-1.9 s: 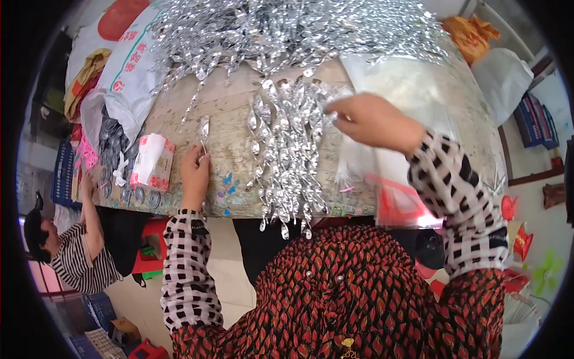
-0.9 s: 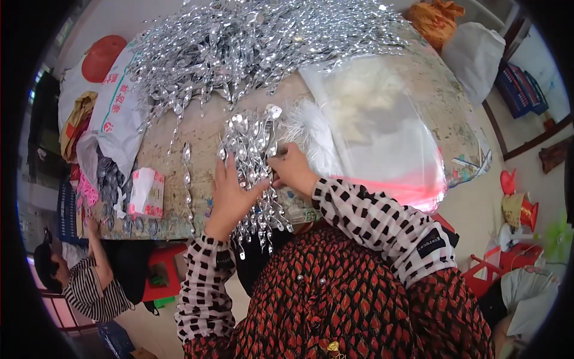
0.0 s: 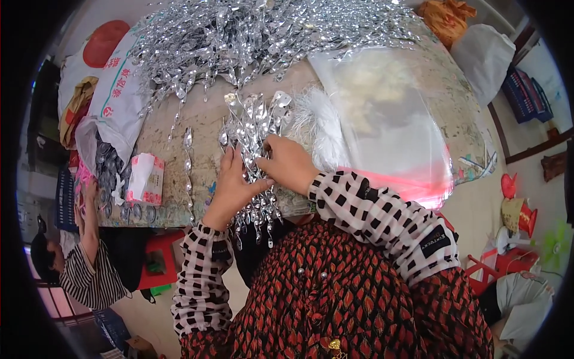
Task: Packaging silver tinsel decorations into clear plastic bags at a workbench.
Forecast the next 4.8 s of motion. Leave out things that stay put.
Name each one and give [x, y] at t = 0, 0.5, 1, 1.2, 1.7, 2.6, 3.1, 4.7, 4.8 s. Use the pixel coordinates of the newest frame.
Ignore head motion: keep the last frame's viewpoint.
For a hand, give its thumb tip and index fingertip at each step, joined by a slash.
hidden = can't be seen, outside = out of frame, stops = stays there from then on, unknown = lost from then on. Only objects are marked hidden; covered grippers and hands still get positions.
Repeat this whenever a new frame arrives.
silver spiral strip: hidden [230, 155] [237, 172] [252, 198] [276, 181] [270, 189] [252, 201] [260, 206] [260, 204]
thin white string: hidden hidden hidden hidden [304, 125] [304, 137] [303, 139] [293, 174] [293, 173]
left hand: [267, 181]/[237, 147] [260, 177]/[233, 145] [233, 129]/[244, 126] [255, 151]/[265, 148] [300, 146]/[297, 141] [295, 144]/[289, 145] [272, 155]/[269, 157] [248, 164]/[280, 172] [253, 167]/[281, 172]
right hand: [262, 160]/[272, 146] [270, 149]/[271, 150] [277, 156]/[278, 153] [315, 134]/[314, 131] [314, 136]/[315, 134] [320, 132]/[320, 133] [331, 130]/[332, 132] [305, 181]/[307, 178] [306, 181]/[307, 178]

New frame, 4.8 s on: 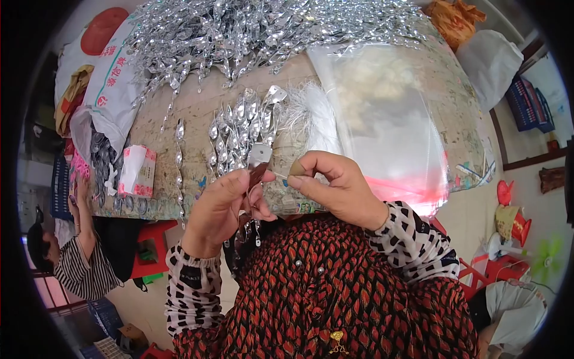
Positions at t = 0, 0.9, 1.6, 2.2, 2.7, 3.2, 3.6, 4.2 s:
silver spiral strip: [246, 206] [266, 204] [279, 191] [279, 190] [280, 193] [282, 197] [276, 195] [251, 203]
thin white string: [281, 176] [291, 164] [293, 170] [293, 170] [291, 173] [279, 180] [291, 173] [280, 166]
left hand: [239, 168]/[269, 173] [271, 189]/[276, 171] [283, 198]/[283, 169] [282, 201]/[286, 168] [281, 200]/[276, 174] [282, 211]/[285, 182] [275, 205]/[282, 177] [253, 206]/[262, 181]
right hand: [293, 184]/[295, 181] [300, 174]/[299, 170] [301, 172]/[303, 150] [298, 175]/[299, 148] [298, 176]/[303, 152] [298, 185]/[306, 166] [294, 184]/[290, 169] [299, 154]/[302, 152]

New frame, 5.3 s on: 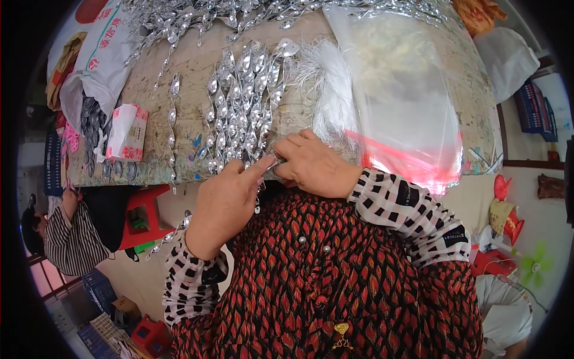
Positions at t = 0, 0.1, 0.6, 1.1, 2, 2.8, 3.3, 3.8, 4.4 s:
silver spiral strip: [188, 220] [188, 220] [242, 175] [261, 243] hidden hidden [245, 248] [242, 251] hidden
thin white string: [274, 160] [274, 161] [288, 146] [287, 197] [304, 179] [289, 160] [270, 173] [288, 201] [285, 195]
left hand: [256, 182]/[268, 160] [256, 181]/[268, 160] [249, 176]/[259, 149] [273, 251]/[291, 229] [286, 180]/[290, 176] [276, 183]/[276, 174] [268, 183]/[269, 181] [278, 187]/[282, 186] [276, 188]/[276, 189]
right hand: [290, 179]/[292, 175] [285, 177]/[285, 170] [309, 142]/[303, 135] [289, 164]/[281, 164] [327, 179]/[309, 153] [314, 174]/[305, 178] [309, 201]/[295, 192] [298, 181]/[282, 166] [286, 207]/[272, 177]

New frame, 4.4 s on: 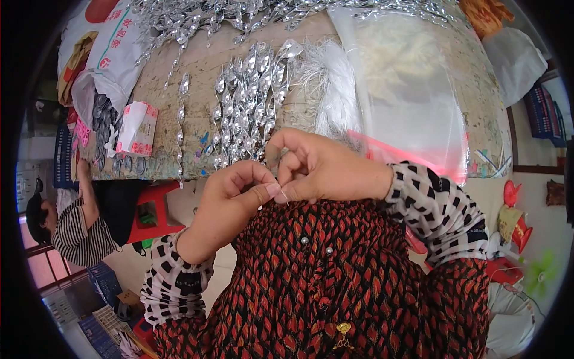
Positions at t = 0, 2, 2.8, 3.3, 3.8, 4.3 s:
silver spiral strip: hidden [217, 120] [236, 142] [247, 152] [250, 165] [239, 176]
thin white string: hidden hidden [292, 122] [298, 130] [294, 133] [279, 154]
left hand: [273, 184]/[274, 185] [225, 82]/[220, 94] [272, 124]/[272, 112] [285, 140]/[284, 130] [288, 143]/[282, 144] [270, 161]/[265, 158]
right hand: [283, 203]/[269, 174] [309, 104]/[308, 98] [303, 118]/[306, 113] [311, 113]/[321, 100] [307, 117]/[315, 102] [284, 164]/[276, 148]

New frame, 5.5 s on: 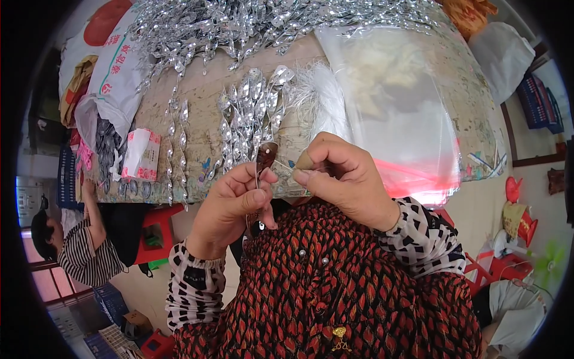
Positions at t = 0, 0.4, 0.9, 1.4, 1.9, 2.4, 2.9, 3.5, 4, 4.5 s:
silver spiral strip: [256, 197] [260, 198] [271, 192] [275, 189] [283, 192] [270, 187] [251, 185] [241, 196] [230, 205] [229, 209]
thin white string: [284, 165] [285, 160] [289, 160] [284, 156] [285, 160] [296, 146] [288, 143] [269, 167] [271, 174] [271, 183]
left hand: [263, 193]/[274, 177] [272, 197]/[277, 179] [283, 201]/[282, 176] [284, 200]/[278, 164] [291, 204]/[286, 160] [283, 199]/[282, 163] [261, 194]/[258, 156] [256, 197]/[259, 159] [251, 195]/[257, 159] [245, 202]/[252, 164]
right hand: [301, 181]/[305, 177] [300, 175]/[305, 173] [301, 172]/[302, 172] [303, 172]/[302, 145] [304, 169]/[307, 141] [302, 137]/[300, 138] [310, 129]/[308, 133] [274, 178]/[271, 186] [286, 186]/[283, 195] [287, 181]/[288, 186]

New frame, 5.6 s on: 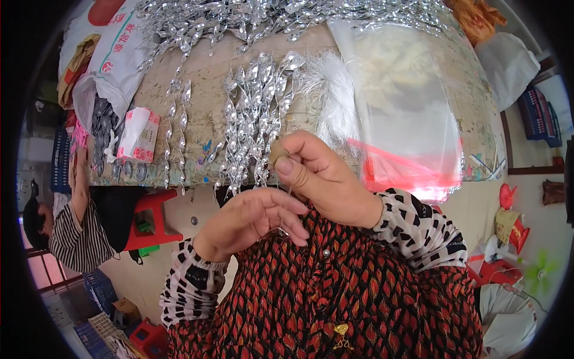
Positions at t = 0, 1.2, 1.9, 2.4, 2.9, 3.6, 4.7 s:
silver spiral strip: [269, 233] hidden hidden hidden hidden hidden [170, 129]
thin white string: [289, 193] [301, 175] [298, 187] [278, 175] [272, 187] [278, 218] hidden
left hand: [257, 201]/[303, 207] [285, 184]/[289, 188] [283, 192]/[287, 191] [271, 187]/[274, 178] [265, 190]/[270, 189] [269, 204]/[270, 204] [173, 120]/[177, 114]
right hand: [282, 165]/[273, 159] [320, 146]/[310, 143] [312, 188]/[310, 185] [297, 192]/[289, 183] [300, 210]/[290, 194] [283, 216]/[267, 192] [276, 142]/[268, 124]

